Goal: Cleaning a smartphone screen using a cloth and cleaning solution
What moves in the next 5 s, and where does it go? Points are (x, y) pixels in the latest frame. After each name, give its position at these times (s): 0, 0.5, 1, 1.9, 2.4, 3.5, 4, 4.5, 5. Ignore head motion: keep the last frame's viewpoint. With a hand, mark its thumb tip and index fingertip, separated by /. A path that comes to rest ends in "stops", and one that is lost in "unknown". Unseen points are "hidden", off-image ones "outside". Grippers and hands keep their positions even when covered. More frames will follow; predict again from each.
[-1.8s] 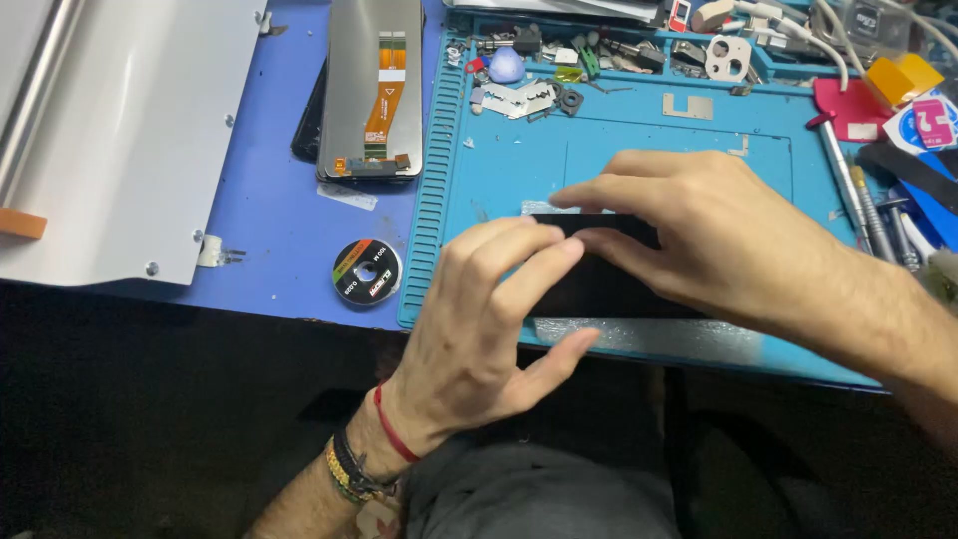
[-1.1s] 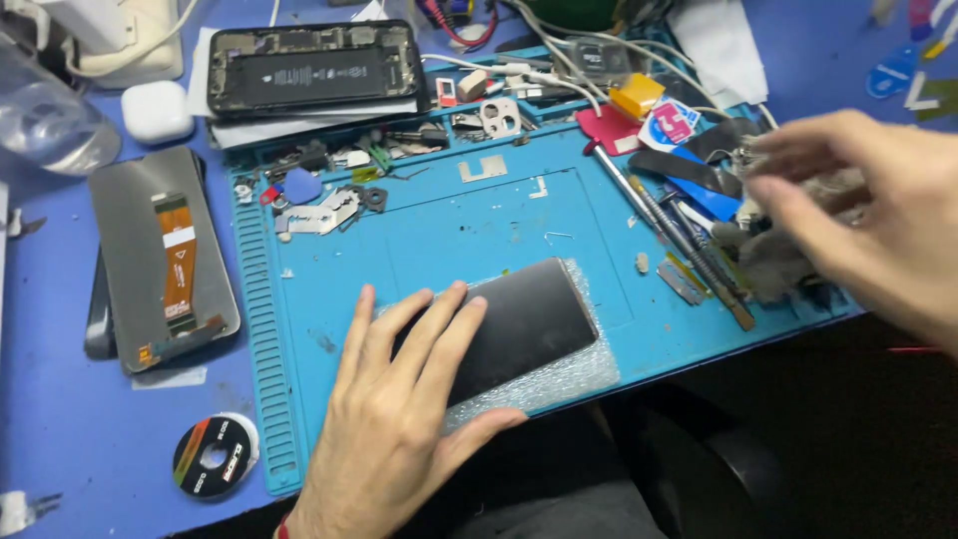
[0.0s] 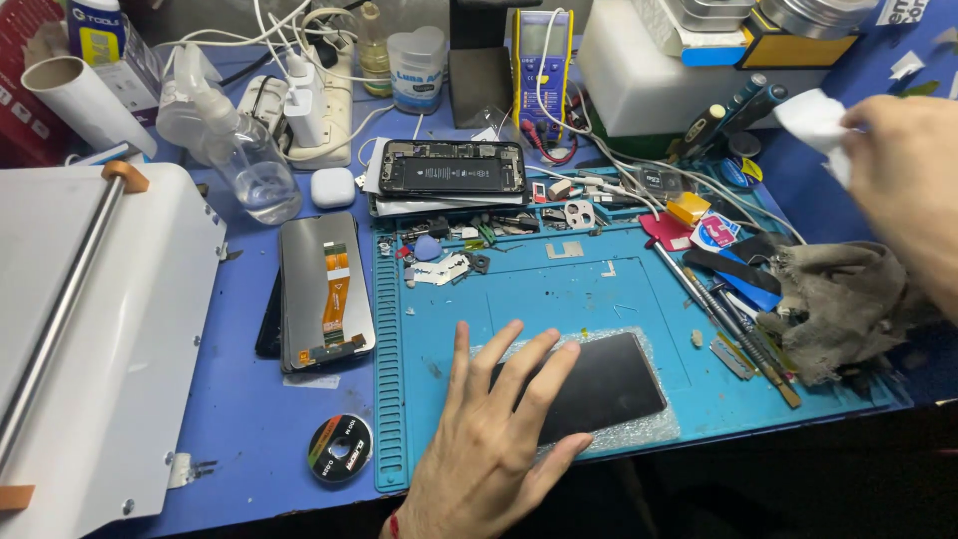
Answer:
white cleaning cloth: (816, 127) (617, 497) (599, 500) outside outside outside outside outside (603, 513)
clear spray bottle: (247, 159) (247, 159) (247, 159) (253, 171) outside (212, 178) (194, 151) (225, 236) hidden
black smartphone screen: (578, 388) (552, 389) stops
left hand: (592, 438)/(574, 348) (613, 476)/(606, 418) (575, 469)/(546, 497) outside outside outside unknown
right hand: (839, 136)/(846, 121) (624, 457)/(609, 483) (623, 495)/(616, 497) (167, 104)/(204, 93) outside (200, 79)/(206, 86) (155, 103)/(151, 52) outside outside

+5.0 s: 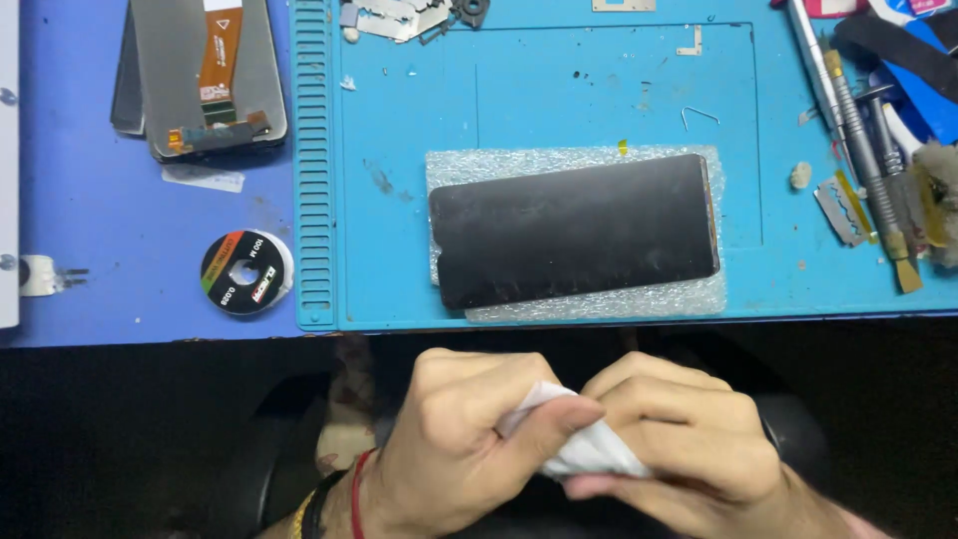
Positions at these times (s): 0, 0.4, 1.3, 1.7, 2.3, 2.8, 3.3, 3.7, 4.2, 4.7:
white cleaning cloth: (581, 439) (617, 491) (815, 428) (805, 310) (870, 323) (746, 291) (691, 231) (698, 292) (695, 243) (694, 232)
black smartphone screen: (573, 232) (573, 232) (573, 232) (581, 228) (578, 240) (580, 250) (581, 260) stops
left hand: (591, 407)/(536, 434) (619, 432)/(615, 456) (622, 459)/(629, 421) (629, 292)/(588, 157) (608, 282)/(585, 151) (604, 292)/(582, 158) (615, 276)/(595, 189) stops
right hand: (568, 491)/(575, 461) (671, 476)/(568, 451) (774, 438)/(734, 374) (790, 344)/(748, 281) (790, 278)/(802, 237) (731, 327)/(697, 259) (722, 282)/(704, 250) (740, 323)/(683, 262) (751, 274)/(711, 246) (749, 285)/(706, 254)

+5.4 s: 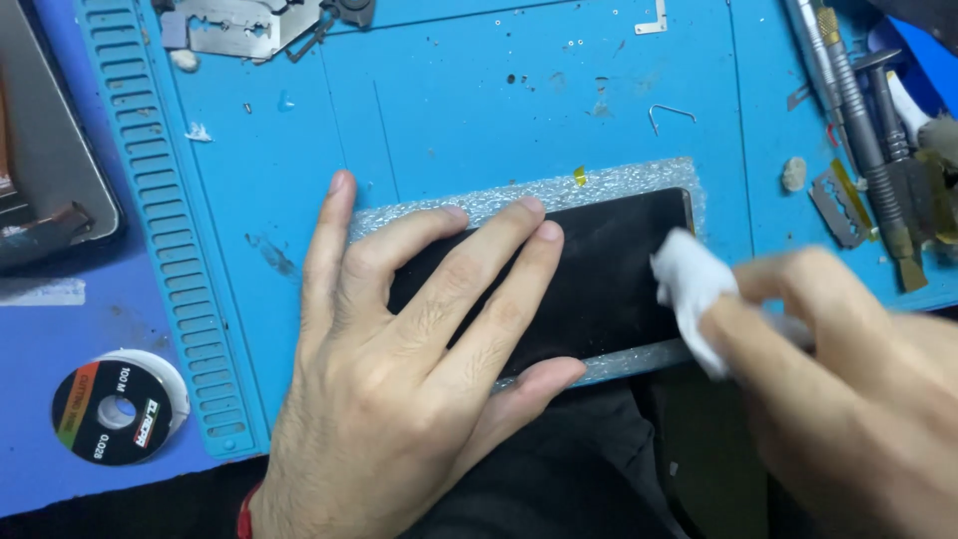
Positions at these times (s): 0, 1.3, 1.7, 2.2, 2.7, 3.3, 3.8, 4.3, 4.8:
white cleaning cloth: (695, 293) (689, 260) (687, 242) (705, 331) (671, 277) (667, 290) (700, 512) outside outside
black smartphone screen: (542, 290) (537, 283) (537, 285) (539, 282) (532, 274) (535, 271) (541, 277) (493, 299) (493, 299)
left hand: (584, 347)/(548, 236) (581, 346)/(541, 230) (583, 351)/(547, 231) (580, 346)/(542, 226) (573, 349)/(535, 230) (568, 350)/(532, 231) (584, 373)/(561, 249) outside outside
right hand: (750, 324)/(704, 302) (714, 282)/(709, 285) (736, 294)/(705, 283) (755, 339)/(718, 328) (736, 323)/(685, 296) (740, 328)/(683, 306) outside/(653, 502) outside outside

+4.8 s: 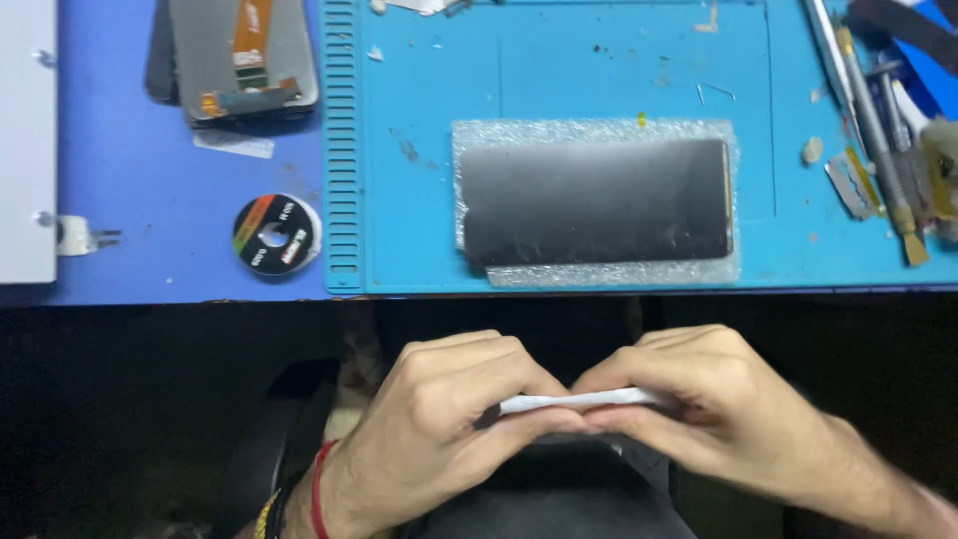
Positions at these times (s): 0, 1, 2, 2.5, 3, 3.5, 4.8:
white cleaning cloth: (576, 403) (298, 415) outside (170, 495) (231, 478) (335, 394) (674, 373)
left hand: (579, 421)/(566, 408) (233, 400)/(292, 360) outside/(87, 470) (62, 506)/(153, 450) (174, 454)/(215, 444) (292, 384)/(336, 384) (665, 392)/(649, 323)
right hand: (586, 428)/(568, 403) outside outside unknown

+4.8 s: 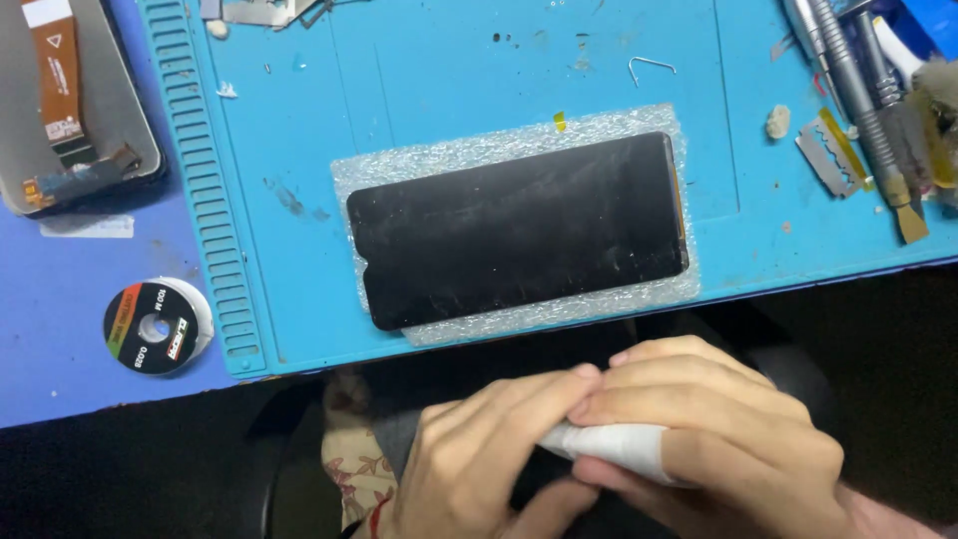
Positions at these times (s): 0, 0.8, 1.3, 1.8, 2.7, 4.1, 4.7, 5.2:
white cleaning cloth: (617, 446) (847, 281) (659, 253) (633, 201) (638, 172) (613, 193) (613, 255) (601, 192)
left hand: (603, 479)/(588, 377) (513, 319)/(492, 232) (570, 292)/(506, 161) (554, 287)/(502, 168) (554, 282)/(500, 160) (549, 296)/(494, 169) (543, 302)/(480, 161) (541, 299)/(465, 142)
right hand: (575, 468)/(595, 441) (804, 270)/(822, 276) (686, 290)/(641, 267) (632, 249)/(637, 233) (655, 213)/(632, 194) (650, 246)/(632, 229) (629, 309)/(634, 251) (634, 235)/(614, 217)

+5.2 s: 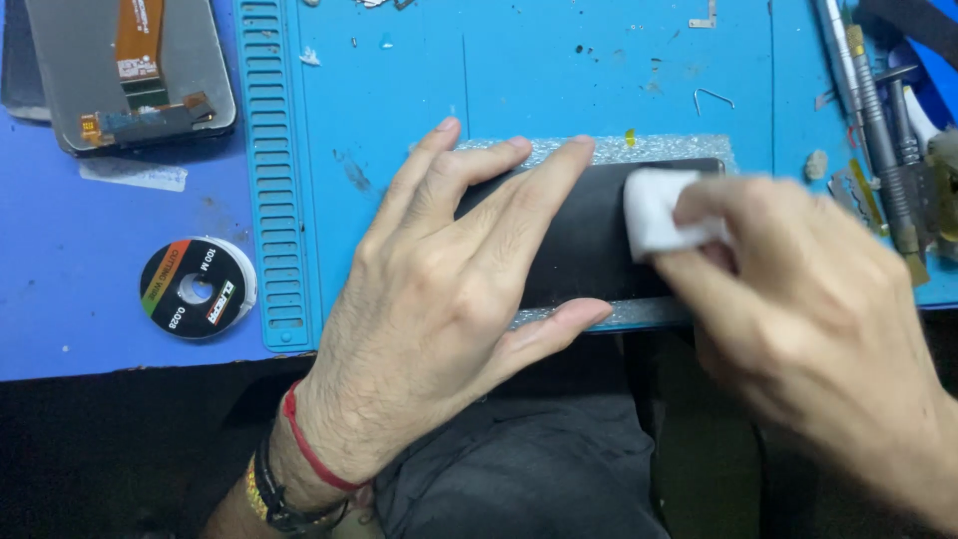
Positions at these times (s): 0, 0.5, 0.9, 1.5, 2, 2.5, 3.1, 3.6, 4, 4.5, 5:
white cleaning cloth: (665, 213) (654, 187) (647, 294) (640, 289) (641, 302) (627, 274) (621, 305) (619, 306) (625, 179) (619, 216) (608, 254)
black smartphone screen: (584, 237) (580, 235) (579, 241) (576, 246) (571, 245) (574, 243) (570, 245) (571, 246) (569, 240) (563, 244) (558, 244)
left hand: (602, 305)/(577, 148) (598, 307)/(569, 142) (601, 326)/(572, 148) (585, 343)/(540, 105) (580, 340)/(535, 123) (582, 330)/(539, 146) (581, 351)/(529, 138) (584, 349)/(527, 130) (578, 342)/(529, 127) (581, 347)/(528, 128) (575, 352)/(520, 126)
right hand: (693, 255)/(674, 236) (702, 205)/(671, 217) (683, 333)/(651, 300) (675, 330)/(634, 292) (677, 335)/(637, 300) (660, 331)/(636, 279) (666, 333)/(626, 309) (658, 328)/(627, 322) (670, 199)/(633, 206) (679, 251)/(640, 254) (639, 290)/(619, 283)

